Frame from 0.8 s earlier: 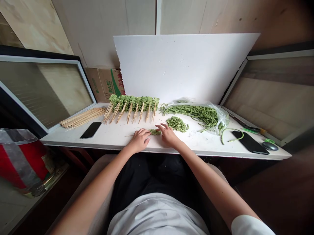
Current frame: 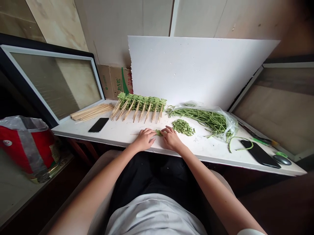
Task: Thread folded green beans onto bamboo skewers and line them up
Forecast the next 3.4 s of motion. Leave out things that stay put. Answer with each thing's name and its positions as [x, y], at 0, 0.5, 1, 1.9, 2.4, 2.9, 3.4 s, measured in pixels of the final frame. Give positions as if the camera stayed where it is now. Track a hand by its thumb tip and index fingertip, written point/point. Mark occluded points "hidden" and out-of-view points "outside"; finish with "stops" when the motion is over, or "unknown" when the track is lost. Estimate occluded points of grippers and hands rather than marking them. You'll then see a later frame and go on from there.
bamboo skewer threaded with green bean pieces: [157, 133] [155, 133] [155, 133] [149, 147] [153, 135] [153, 124] [154, 123]
left hand: [155, 139]/[159, 134] [149, 135]/[151, 130] [136, 134]/[137, 136] [136, 127]/[137, 129] [136, 122]/[136, 123] [133, 118]/[132, 118] [134, 116]/[133, 117]
right hand: [163, 137]/[159, 132] [171, 133]/[164, 125] [174, 134]/[166, 132] [183, 124]/[174, 121] [189, 119]/[181, 118] [170, 120]/[168, 123] [166, 126]/[168, 128]

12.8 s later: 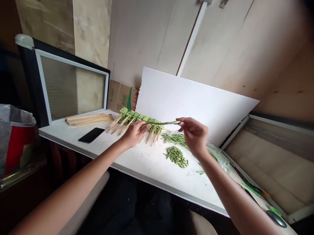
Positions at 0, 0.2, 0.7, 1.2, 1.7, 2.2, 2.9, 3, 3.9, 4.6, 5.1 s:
long green bean: [159, 123] [155, 138] [150, 149] [152, 155] [150, 156] [149, 159] [147, 156] [146, 155] [150, 156] [150, 158] [145, 161]
left hand: [149, 127]/[150, 129] [146, 136]/[147, 139] [148, 150]/[149, 149] [150, 156]/[148, 158] [152, 157]/[151, 160] [151, 159]/[150, 165] [150, 157]/[147, 164] [150, 155]/[146, 162] [152, 157]/[151, 157] [151, 160]/[149, 160] [149, 161]/[148, 167]
right hand: [180, 122]/[177, 121] [170, 137]/[170, 135] [156, 150]/[158, 148] [159, 155]/[158, 152] [155, 157]/[154, 156] [154, 159]/[153, 163] [151, 157]/[153, 165] [151, 156]/[152, 163] [152, 159]/[153, 158] [151, 161]/[153, 159] [149, 163]/[151, 164]

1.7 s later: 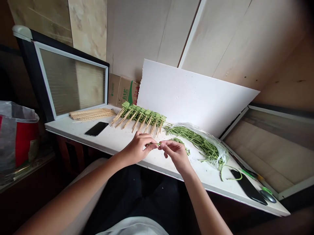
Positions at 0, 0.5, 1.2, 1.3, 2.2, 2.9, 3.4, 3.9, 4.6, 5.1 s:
long green bean: [156, 145] [155, 147] [153, 145] [152, 144] [156, 145] [156, 146] [151, 150] [142, 144] [141, 137] [148, 149]
short green bean piece: hidden hidden hidden hidden hidden hidden hidden [169, 145] [162, 154] [162, 154]
left hand: [158, 146]/[157, 148] [157, 147]/[157, 152] [156, 145]/[153, 152] [156, 144]/[152, 151] [157, 146]/[157, 146] [157, 148]/[155, 149] [155, 149]/[154, 155] [148, 144]/[148, 149] [145, 136]/[149, 134] [155, 152]/[157, 144]
right hand: [161, 145]/[159, 145] [160, 147]/[159, 151] [157, 145]/[159, 153] [157, 145]/[157, 152] [158, 147]/[159, 146] [157, 149]/[159, 147] [156, 151]/[157, 152] [168, 144]/[167, 146] [166, 142]/[163, 143] [156, 149]/[157, 148]

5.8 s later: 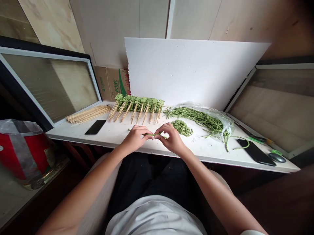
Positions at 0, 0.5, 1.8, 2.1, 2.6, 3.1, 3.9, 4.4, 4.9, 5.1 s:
long green bean: [148, 135] [147, 137] [139, 133] [141, 133] [141, 136] [141, 136] [146, 138] [128, 127] [132, 131] [134, 133]
short green bean piece: hidden [158, 139] [165, 135] stops
short green bean piece: hidden hidden hidden hidden hidden hidden [163, 136] [185, 119] [165, 136] [165, 137]
left hand: [154, 136]/[153, 137] [152, 138]/[152, 142] [147, 133]/[149, 131] [150, 136]/[154, 128] [151, 137]/[152, 137] [151, 135]/[154, 136] [148, 138]/[150, 144] [137, 126]/[138, 131] [143, 134]/[151, 135] [147, 135]/[153, 133]
right hand: [153, 136]/[155, 135] [153, 139]/[154, 140] [163, 133]/[164, 134] [160, 130]/[159, 133] [154, 138]/[155, 135] [153, 137]/[154, 135] [154, 139]/[154, 139] [181, 118]/[179, 119] [165, 134]/[163, 135] [165, 128]/[162, 131]

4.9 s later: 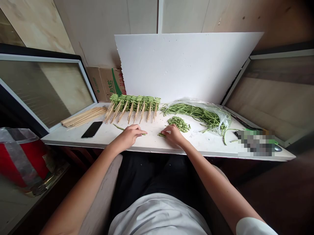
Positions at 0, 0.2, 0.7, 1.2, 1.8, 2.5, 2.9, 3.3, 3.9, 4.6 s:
long green bean: [129, 131] [131, 133] [138, 132] [139, 135] [140, 137] [130, 132] [132, 132] [137, 133] [140, 134] [143, 136]
short green bean piece: hidden hidden hidden hidden [157, 135] [164, 131] [162, 133] hidden hidden hidden
left hand: [140, 133]/[148, 133] [143, 133]/[149, 131] [147, 132]/[148, 129] [148, 133]/[150, 134] [148, 135]/[150, 138] [138, 129]/[143, 127] [140, 130]/[146, 127] [147, 134]/[149, 127] [146, 134]/[149, 135] [143, 137]/[150, 142]
right hand: [163, 131]/[161, 132] [162, 125]/[159, 128] [152, 131]/[152, 130] [149, 133]/[150, 133] [150, 136]/[150, 136] [161, 128]/[162, 131] [160, 127]/[160, 129] [148, 135]/[148, 134] [148, 135]/[149, 135] [151, 140]/[151, 139]

